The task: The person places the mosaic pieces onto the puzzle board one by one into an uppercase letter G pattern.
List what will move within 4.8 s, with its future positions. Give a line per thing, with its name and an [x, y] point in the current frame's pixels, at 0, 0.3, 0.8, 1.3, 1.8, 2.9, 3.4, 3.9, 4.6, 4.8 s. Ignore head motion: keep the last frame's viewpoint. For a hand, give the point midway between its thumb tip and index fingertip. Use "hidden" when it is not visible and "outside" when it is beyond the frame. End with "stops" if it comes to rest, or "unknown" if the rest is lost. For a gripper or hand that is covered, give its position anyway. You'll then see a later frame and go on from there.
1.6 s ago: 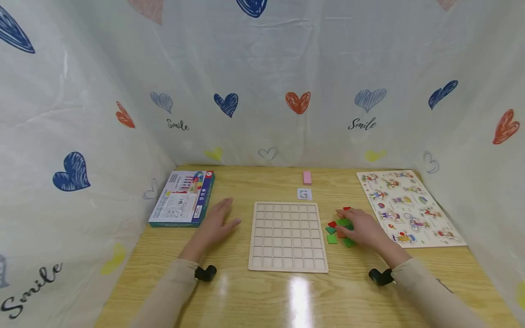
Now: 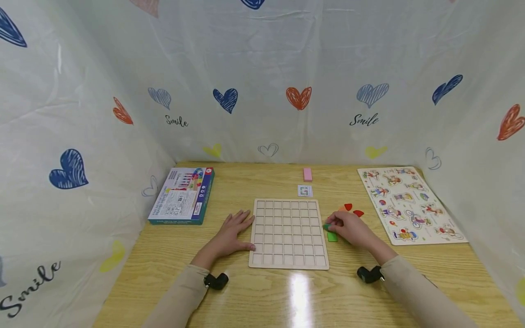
dark green quarter-circle tile: [326, 227] [320, 222] [297, 213] [274, 211] [270, 212] stops
right hand: [327, 228] [320, 224] [296, 214] [273, 210] [266, 212] [267, 213] [291, 209] [328, 212] [340, 221] [340, 222]

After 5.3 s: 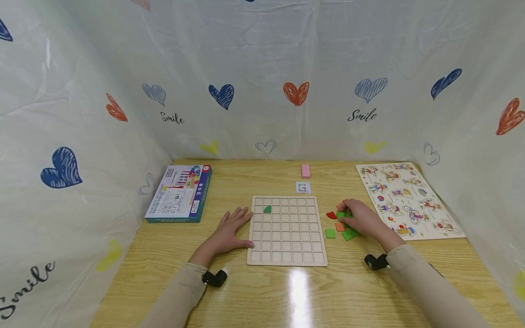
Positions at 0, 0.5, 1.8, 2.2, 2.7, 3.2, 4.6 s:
light green square tile: [341, 215] [339, 214] [284, 209] [277, 208] stops
right hand: [339, 218] [339, 214] [283, 209] [275, 207] [273, 210] [274, 211] [338, 206]

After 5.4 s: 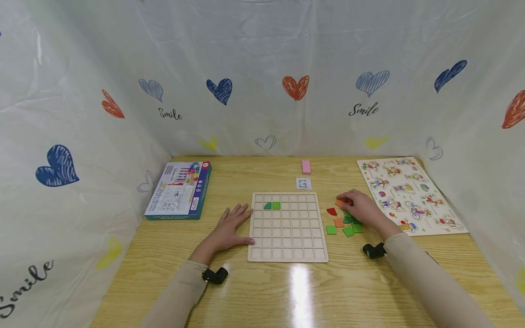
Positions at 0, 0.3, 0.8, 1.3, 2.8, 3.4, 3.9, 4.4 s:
orange square tile: [340, 203] [339, 203] [334, 201] [314, 201] [285, 206] stops
right hand: [338, 203] [338, 204] [334, 201] [312, 201] [282, 207] [302, 205] [333, 209] [345, 219]

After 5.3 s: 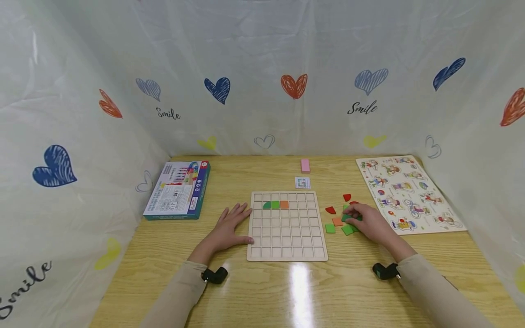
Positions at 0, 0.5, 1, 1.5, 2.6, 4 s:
dark green quarter-circle tile: [345, 218] [343, 215] [336, 211] [312, 205] [293, 204] [292, 204]
right hand: [345, 219] [343, 215] [334, 209] [310, 203] [289, 202] [293, 203]

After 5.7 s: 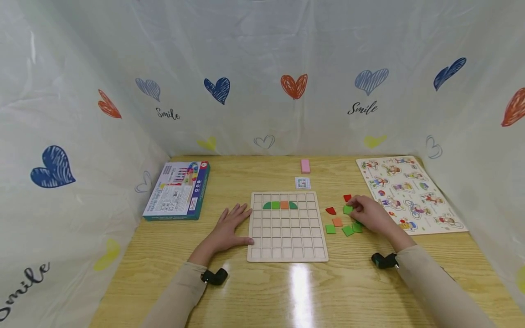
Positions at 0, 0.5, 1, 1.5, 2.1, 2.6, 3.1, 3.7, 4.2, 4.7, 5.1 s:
light green square tile: [348, 210] [344, 210] [324, 211] [292, 211] [268, 214] stops
right hand: [348, 211] [345, 209] [323, 209] [291, 211] [267, 212] [264, 214] [264, 216] [283, 216] [318, 217] [336, 222] [337, 224]

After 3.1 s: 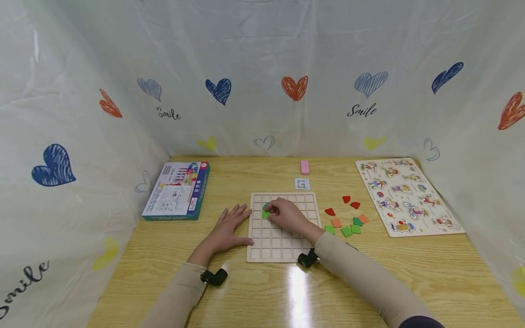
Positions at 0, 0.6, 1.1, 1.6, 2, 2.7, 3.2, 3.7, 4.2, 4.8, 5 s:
orange square tile: [336, 222] [336, 222] [336, 222] [336, 222] [337, 223] [330, 218] [298, 216] [273, 219] [266, 223] stops
right hand: [264, 217] [282, 217] [318, 217] [335, 223] [336, 225] [330, 217] [297, 216] [270, 218] [263, 223] stops

